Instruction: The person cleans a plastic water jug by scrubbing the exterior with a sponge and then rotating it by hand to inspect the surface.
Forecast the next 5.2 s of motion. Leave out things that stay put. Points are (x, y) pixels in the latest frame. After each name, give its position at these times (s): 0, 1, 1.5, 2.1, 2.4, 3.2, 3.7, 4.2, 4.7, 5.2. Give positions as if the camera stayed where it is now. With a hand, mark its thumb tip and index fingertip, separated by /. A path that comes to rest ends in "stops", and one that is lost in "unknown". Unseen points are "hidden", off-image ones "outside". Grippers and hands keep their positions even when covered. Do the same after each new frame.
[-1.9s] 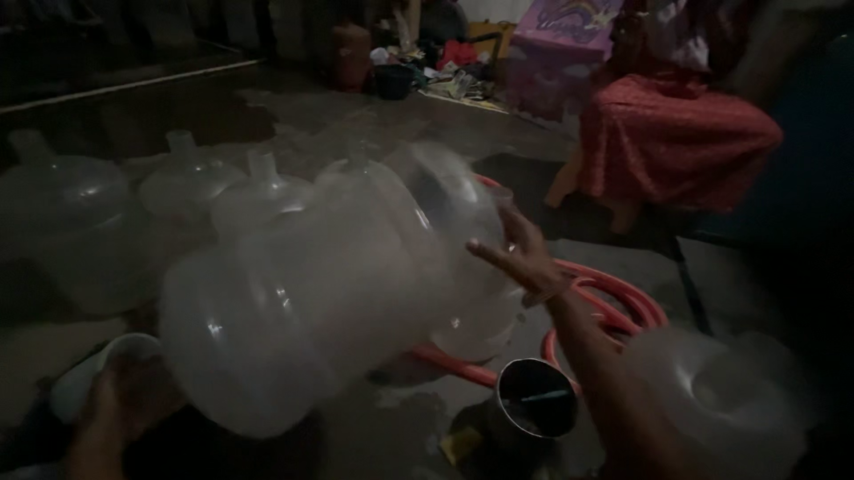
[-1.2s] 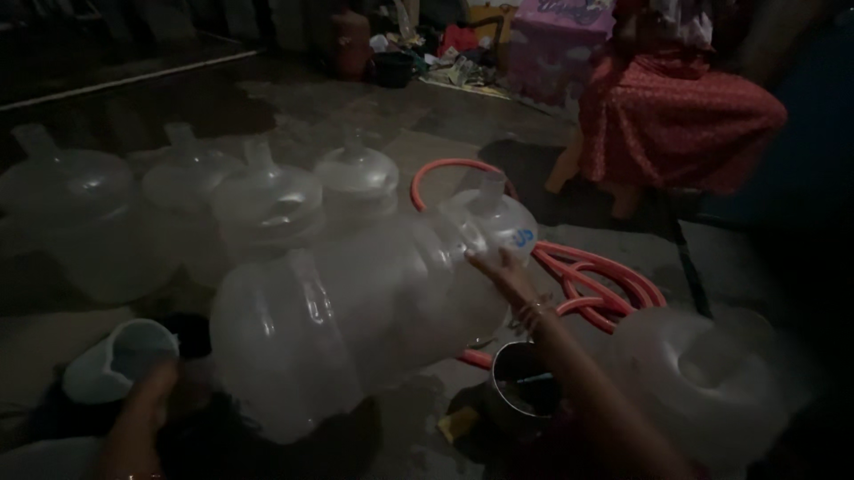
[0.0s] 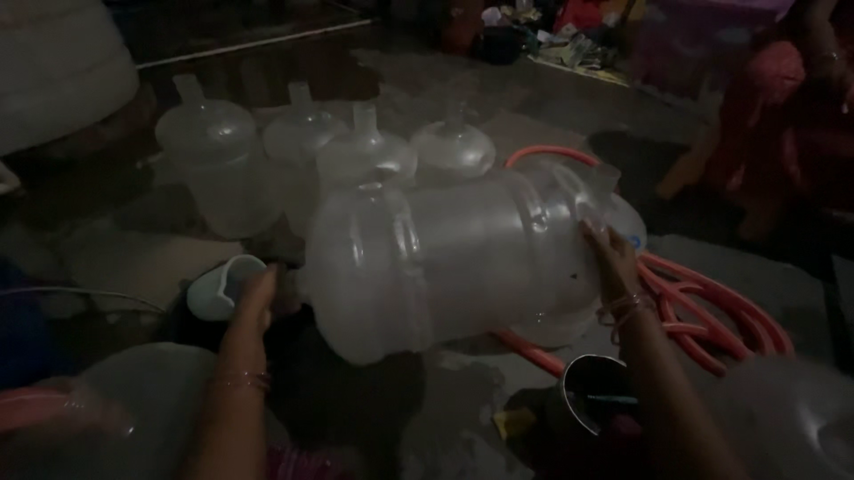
large clear plastic water jug: (447, 264) (454, 250) (454, 223) (442, 286) (441, 287) (441, 286) (443, 249) (446, 281) (448, 277) (452, 247)
left hand: (276, 258)/(264, 268) (279, 242)/(276, 258) (255, 226)/(270, 223) (277, 269)/(273, 281) (283, 272)/(272, 295) (291, 264)/(283, 280) (268, 257)/(280, 261) (293, 281)/(285, 288) (301, 278)/(310, 293) (280, 256)/(293, 271)
right hand: (584, 221)/(587, 221) (624, 213)/(593, 211) (673, 201)/(605, 198) (568, 233)/(569, 239) (568, 233)/(569, 244) (562, 241)/(574, 244) (625, 214)/(603, 211) (564, 234)/(586, 236) (581, 229)/(580, 240) (612, 220)/(605, 220)

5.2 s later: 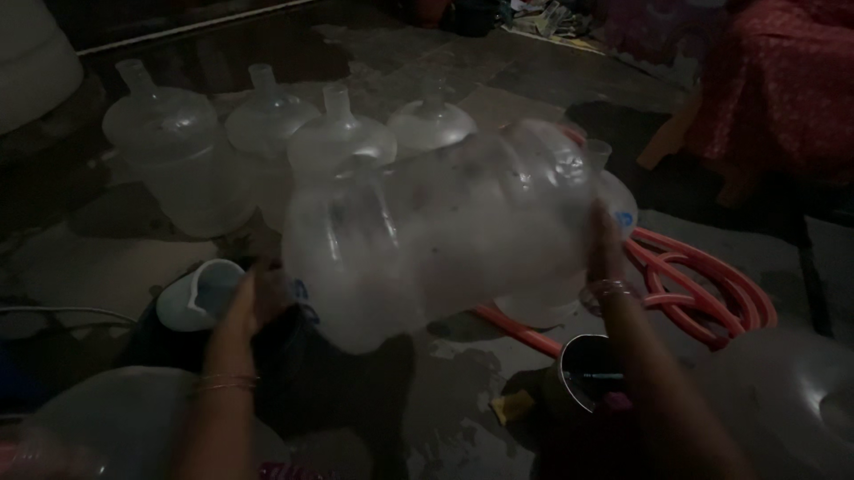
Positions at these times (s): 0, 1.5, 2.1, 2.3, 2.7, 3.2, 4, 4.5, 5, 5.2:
large clear plastic water jug: (438, 237) (437, 274) (441, 243) (439, 266) (441, 263) (441, 286) (437, 276) (442, 221) (439, 239) (450, 209)
left hand: (253, 256)/(268, 270) (263, 258)/(254, 280) (262, 253)/(269, 266) (268, 266)/(260, 280) (265, 264)/(266, 274) (274, 279)/(264, 296) (262, 269)/(262, 286) (238, 242)/(263, 244) (250, 253)/(244, 263) (228, 237)/(246, 220)
right hand: (604, 204)/(595, 203) (565, 218)/(569, 233) (605, 206)/(602, 205) (578, 220)/(578, 230) (604, 216)/(591, 220) (578, 221)/(567, 254) (560, 221)/(561, 228) (613, 202)/(595, 192) (602, 212)/(592, 211) (669, 198)/(622, 177)

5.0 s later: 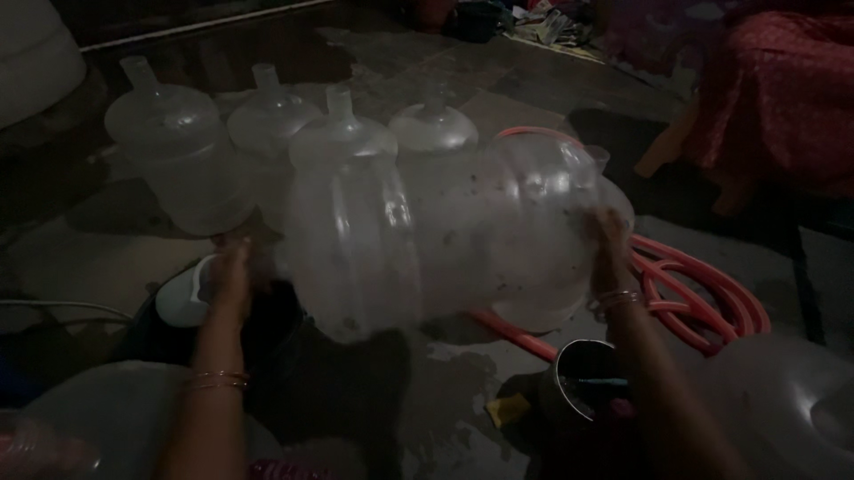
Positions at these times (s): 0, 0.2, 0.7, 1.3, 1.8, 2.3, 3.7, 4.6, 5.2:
large clear plastic water jug: (438, 237) (449, 208) (442, 251) (437, 272) (445, 211) (437, 288) (441, 286) (451, 273) (455, 269)
left hand: (247, 249)/(241, 259) (226, 232)/(244, 215) (254, 247)/(255, 257) (266, 257)/(264, 262) (242, 224)/(252, 227) (277, 267)/(273, 281) (270, 273)/(266, 285) (271, 260)/(269, 278) (275, 257)/(275, 272)
right hand: (601, 213)/(590, 212) (668, 199)/(620, 179) (601, 225)/(607, 222) (575, 218)/(573, 237) (646, 197)/(608, 190) (556, 229)/(564, 240) (560, 233)/(562, 242) (583, 235)/(579, 235) (576, 226)/(587, 222)

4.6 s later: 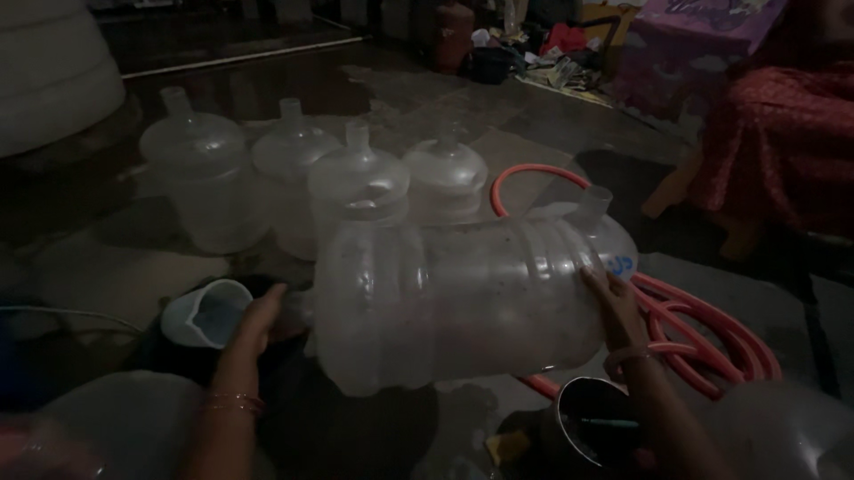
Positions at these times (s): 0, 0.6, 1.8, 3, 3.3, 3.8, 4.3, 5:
large clear plastic water jug: (456, 303) (460, 299) (458, 303) (460, 249) (456, 290) (456, 310) (458, 290) (449, 310)
left hand: (281, 283)/(278, 301) (285, 280)/(284, 295) (288, 276)/(294, 281) (262, 262)/(285, 268) (280, 279)/(279, 292) (288, 292)/(294, 302) (283, 272)/(280, 284) (279, 290)/(286, 304)
right hand: (587, 270)/(583, 270) (580, 262)/(591, 257) (583, 266)/(587, 264) (639, 243)/(622, 229) (596, 257)/(595, 259) (585, 264)/(585, 282) (598, 254)/(596, 265) (588, 273)/(598, 270)

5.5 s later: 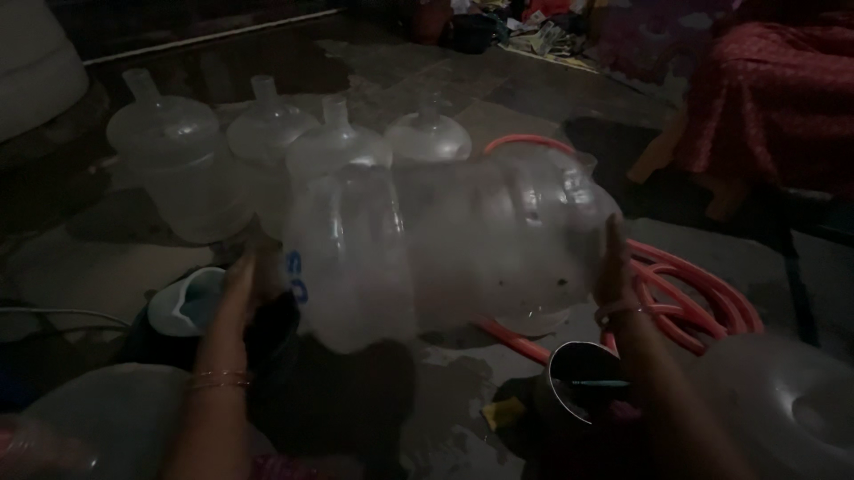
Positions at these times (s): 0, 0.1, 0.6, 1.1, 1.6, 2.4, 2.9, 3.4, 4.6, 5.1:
large clear plastic water jug: (438, 251) (435, 266) (433, 272) (423, 247) (424, 263) (434, 245) (390, 292) (407, 316) (417, 323) (482, 190)
left hand: (239, 252)/(257, 263) (255, 259)/(249, 269) (254, 261)/(245, 275) (241, 254)/(241, 257) (244, 256)/(243, 271) (249, 244)/(242, 245) (284, 196)/(251, 198) (461, 279)/(452, 244) (367, 230)/(319, 203) unknown
right hand: (609, 216)/(588, 216) (599, 222)/(582, 221) (565, 228)/(570, 234) (570, 223)/(565, 217) (579, 225)/(573, 223) (591, 223)/(587, 226) (525, 262)/(524, 270) (441, 294)/(457, 227) (490, 315)/(483, 331) (455, 294)/(448, 308)

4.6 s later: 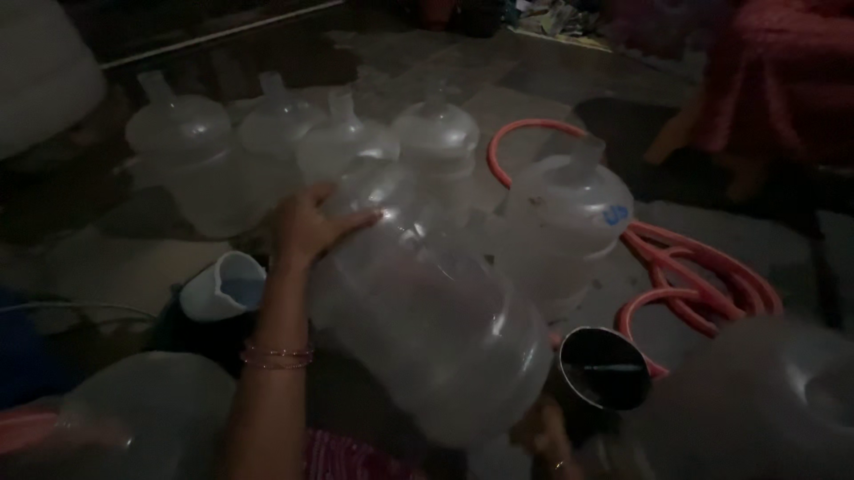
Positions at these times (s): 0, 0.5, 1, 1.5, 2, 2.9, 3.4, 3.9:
large clear plastic water jug: (427, 304) (491, 174) (562, 132) (579, 148) (629, 169) (670, 138) (642, 142) (662, 147)
right hand: (499, 298)/(493, 313) (465, 277)/(458, 291) (472, 286)/(464, 298) (547, 286)/(537, 296) (576, 282)/(568, 290) (595, 270)/(585, 275) (602, 277)/(592, 282) (613, 314)/(604, 318)

